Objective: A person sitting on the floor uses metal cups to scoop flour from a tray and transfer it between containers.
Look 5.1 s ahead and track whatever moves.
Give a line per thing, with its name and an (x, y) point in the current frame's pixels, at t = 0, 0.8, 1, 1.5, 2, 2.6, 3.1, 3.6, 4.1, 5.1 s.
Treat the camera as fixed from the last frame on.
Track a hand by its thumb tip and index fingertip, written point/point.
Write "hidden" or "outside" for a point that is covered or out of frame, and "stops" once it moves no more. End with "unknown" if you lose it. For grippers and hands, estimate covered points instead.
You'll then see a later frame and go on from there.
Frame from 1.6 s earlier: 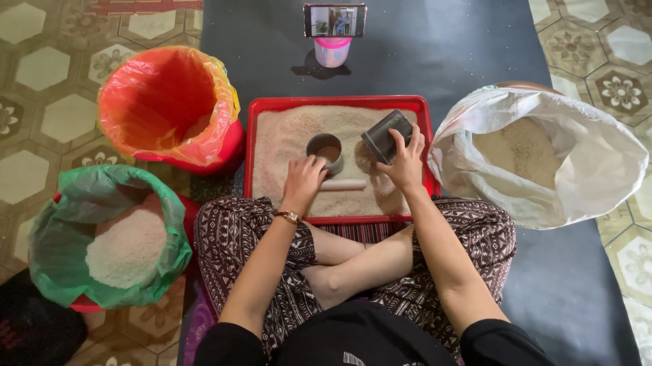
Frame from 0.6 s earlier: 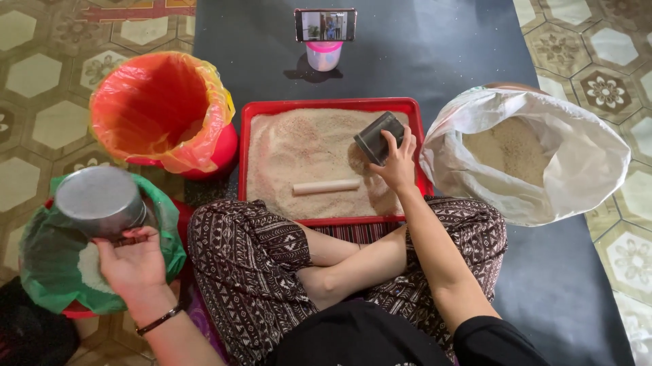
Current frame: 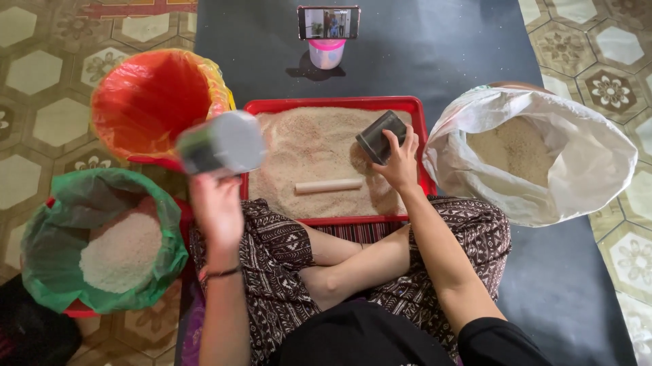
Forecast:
small steel measuring cup: (221, 145) (326, 152) (328, 153) (324, 144) (329, 146) (329, 148) (329, 148) (329, 148) (325, 152) (90, 206)
large dark metal cup: (382, 136) (392, 133) (376, 141) (385, 125) (365, 122) (391, 137) (390, 137) (390, 137) (389, 137) (385, 145)
white leveling rod: (328, 186) (328, 186) (328, 186) (328, 186) (328, 186) (349, 182) (347, 157) (329, 146) (337, 185) (337, 185)
left hand: (199, 175)/(206, 172) (318, 154)/(314, 152) (318, 156)/(321, 155) (328, 163)/(332, 158) (334, 166)/(338, 164) (339, 170)/(338, 163) (332, 162)/(330, 153) (323, 160)/(323, 147) (331, 170)/(326, 169) (94, 235)/(108, 231)
right hand: (373, 164)/(385, 130) (373, 156)/(399, 127) (361, 160)/(388, 132) (376, 138)/(410, 123) (351, 154)/(374, 125) (375, 162)/(393, 131) (375, 162)/(393, 131) (375, 163)/(393, 131) (373, 163)/(393, 131) (371, 172)/(388, 139)

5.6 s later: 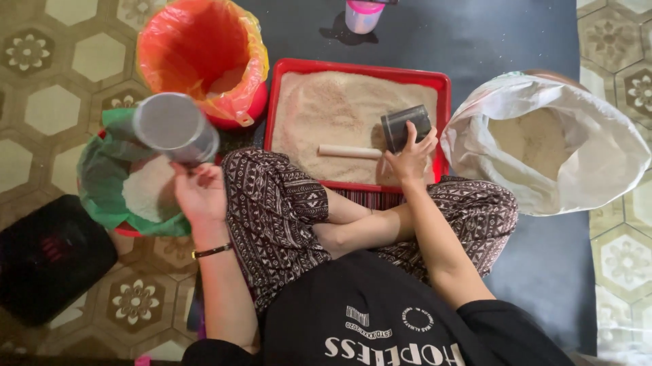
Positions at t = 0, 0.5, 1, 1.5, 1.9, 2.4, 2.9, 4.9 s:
small steel measuring cup: (176, 128) (317, 123) (343, 124) (350, 120) (347, 121) (348, 121) (348, 121) (338, 117)
large dark metal cup: (406, 128) (410, 123) (405, 122) (403, 101) (384, 92) (406, 94) (409, 128) (409, 127)
white leveling rod: (349, 151) (349, 151) (349, 151) (349, 151) (349, 151) (349, 151) (361, 159) (348, 145)
left hand: (175, 161)/(182, 159) (304, 126)/(299, 124) (332, 125)/(333, 126) (350, 135)/(353, 131) (352, 138)/(356, 138) (351, 152)/(353, 140) (356, 156)/(356, 151) (339, 138)/(336, 133)
right hand: (388, 153)/(410, 121) (388, 146)/(413, 119) (382, 136)/(412, 116) (382, 118)/(421, 93) (363, 127)/(391, 89) (380, 126)/(412, 91) (383, 147)/(412, 119) unknown

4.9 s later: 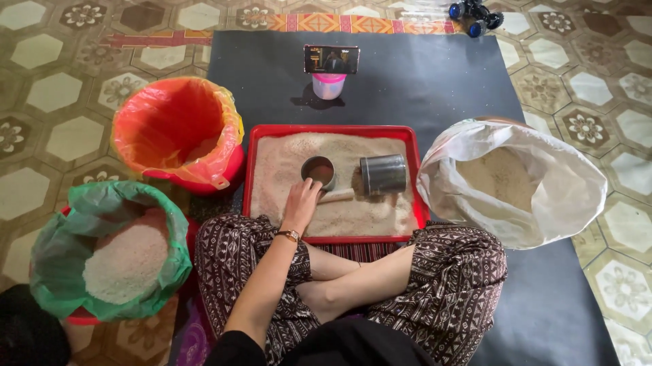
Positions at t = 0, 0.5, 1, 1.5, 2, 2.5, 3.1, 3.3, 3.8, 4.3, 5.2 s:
small steel measuring cup: (319, 173) (320, 174) (265, 163) (94, 236) (304, 194) (315, 191) (314, 192) (315, 191) (312, 187) (316, 187) (322, 194)
large dark metal cup: (384, 174) (384, 174) (384, 174) (384, 174) (384, 174) (384, 174) (384, 174) (384, 174) (383, 179) (382, 176) (369, 186)
left hand: (322, 192)/(319, 189) (321, 188)/(322, 188) (260, 188)/(261, 186) (86, 269)/(96, 255) (291, 196)/(287, 195) (320, 207)/(317, 202) (319, 205)/(317, 202) (319, 207)/(316, 203) (318, 204)/(314, 197) (320, 199)/(317, 201) (318, 194)/(311, 196)

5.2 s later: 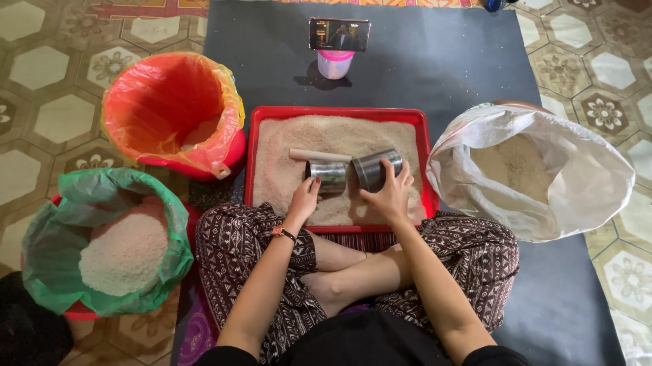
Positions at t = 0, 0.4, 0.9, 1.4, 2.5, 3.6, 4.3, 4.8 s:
small steel measuring cup: (327, 177) (328, 172) (338, 172) (336, 172) (333, 173) (331, 170) (178, 186) hidden
large dark metal cup: (378, 170) (383, 162) (386, 149) (379, 145) (392, 157) (390, 158) (395, 154) (397, 155)
white leveling rod: (320, 156) (320, 156) (320, 156) (320, 156) (315, 156) (339, 189) stops
left hand: (323, 177)/(315, 179) (326, 178)/(318, 175) (337, 191)/(339, 188) (340, 188)/(339, 188) (311, 165)/(306, 155) (336, 193)/(339, 178) (223, 203)/(216, 194) unknown
right hand: (358, 193)/(382, 159) (365, 173)/(400, 152) (365, 173)/(406, 143) (356, 175)/(387, 142) (369, 176)/(395, 148) (365, 177)/(393, 149) (369, 174)/(399, 146) (371, 176)/(401, 148)

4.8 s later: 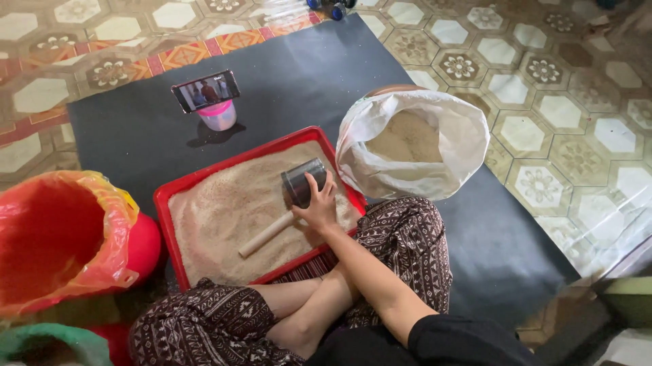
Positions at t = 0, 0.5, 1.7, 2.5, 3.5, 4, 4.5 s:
small steel measuring cup: hidden hidden (230, 225) (245, 216) (248, 211) (248, 211) (244, 219)
large dark metal cup: (306, 181) (302, 184) (275, 192) (255, 184) (295, 177) stops
white leveling rod: (267, 235) (267, 235) (267, 235) (267, 235) (258, 231) (232, 218) (200, 269)
right hand: (293, 209)/(307, 173) (290, 210)/(304, 174) (269, 219)/(280, 182) (264, 215)/(262, 185) (292, 207)/(294, 172) stops

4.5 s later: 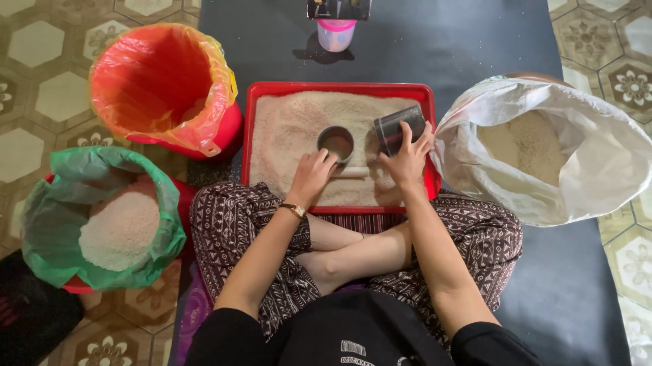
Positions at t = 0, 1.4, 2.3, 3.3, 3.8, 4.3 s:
small steel measuring cup: (335, 145) (199, 144) (322, 135) stops
left hand: (338, 167)/(335, 160) (190, 167)/(187, 160) (292, 160)/(263, 167) (288, 150)/(292, 149) (289, 134)/(286, 131) (259, 130)/(251, 133)

